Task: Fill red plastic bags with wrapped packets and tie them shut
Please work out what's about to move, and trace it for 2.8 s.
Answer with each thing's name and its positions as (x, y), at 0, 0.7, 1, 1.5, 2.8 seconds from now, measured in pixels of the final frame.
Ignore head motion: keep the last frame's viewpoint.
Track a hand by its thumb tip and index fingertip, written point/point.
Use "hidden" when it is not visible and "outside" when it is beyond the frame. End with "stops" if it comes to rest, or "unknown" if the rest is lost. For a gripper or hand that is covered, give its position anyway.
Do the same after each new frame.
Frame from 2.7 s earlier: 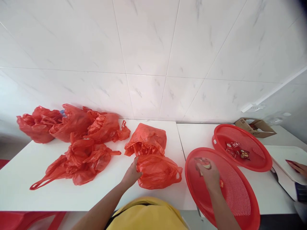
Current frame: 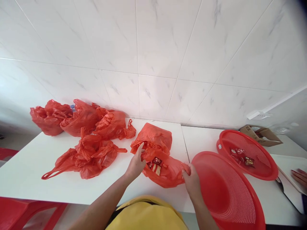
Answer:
red plastic bag: (164, 171) (159, 174) (161, 170) (165, 170) (155, 178)
left hand: (143, 162)/(143, 144) (138, 159)/(138, 148) (143, 151)/(144, 140) (138, 158)/(145, 152) (157, 173)/(161, 166)
right hand: (184, 169)/(184, 164) (185, 169)/(183, 165) (198, 162)/(197, 159) (190, 167)/(191, 159) (159, 158)/(158, 167)

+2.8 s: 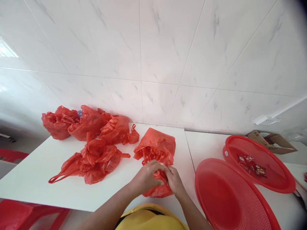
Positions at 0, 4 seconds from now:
left hand: (161, 180)/(165, 173) (136, 162)/(140, 152)

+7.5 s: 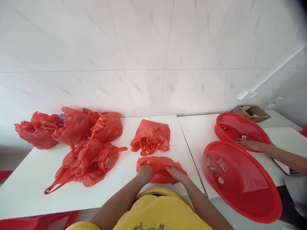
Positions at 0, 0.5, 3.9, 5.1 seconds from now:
red plastic bag: (160, 171) (163, 168) (171, 162) (171, 163)
handful of wrapped packets: (216, 169) (216, 169) (208, 151) (167, 166)
left hand: (154, 172)/(153, 174) (150, 172)/(152, 172) (153, 175)/(155, 159) (155, 173)/(154, 164)
right hand: (167, 167)/(166, 171) (166, 162)/(165, 154) (207, 154)/(206, 149) (211, 152)/(210, 151)

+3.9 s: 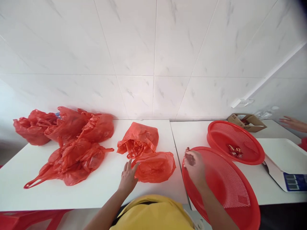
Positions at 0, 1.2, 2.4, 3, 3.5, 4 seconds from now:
red plastic bag: (154, 167) (154, 168) (149, 162) (146, 163) (150, 175) (153, 177)
handful of wrapped packets: (189, 157) (149, 171) (151, 164) (143, 164) hidden hidden
left hand: (133, 179)/(139, 163) (135, 177)/(136, 168) (131, 153)/(131, 153) (125, 160)/(126, 154) (137, 166)/(136, 165) (148, 172)/(150, 164)
right hand: (187, 160)/(186, 155) (194, 159)/(193, 158) (170, 153)/(167, 150) (175, 159)/(179, 163) (166, 149)/(161, 155) (152, 155)/(148, 164)

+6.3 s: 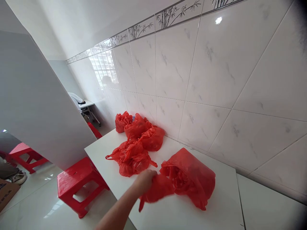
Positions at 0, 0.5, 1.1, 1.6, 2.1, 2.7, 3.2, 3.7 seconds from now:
red plastic bag: hidden hidden hidden (195, 205) (202, 221) (189, 223) (195, 229) (199, 216)
red bag stuffed with spare bags: (190, 177) (190, 177) (190, 177) (193, 173) (192, 164) (194, 168) stops
left hand: (152, 180)/(155, 182) (158, 174)/(162, 167) (180, 212)/(186, 203) (183, 204)/(190, 203) (181, 184)/(188, 171) (189, 209)/(187, 206) (193, 204)/(190, 203) (170, 191)/(168, 185)

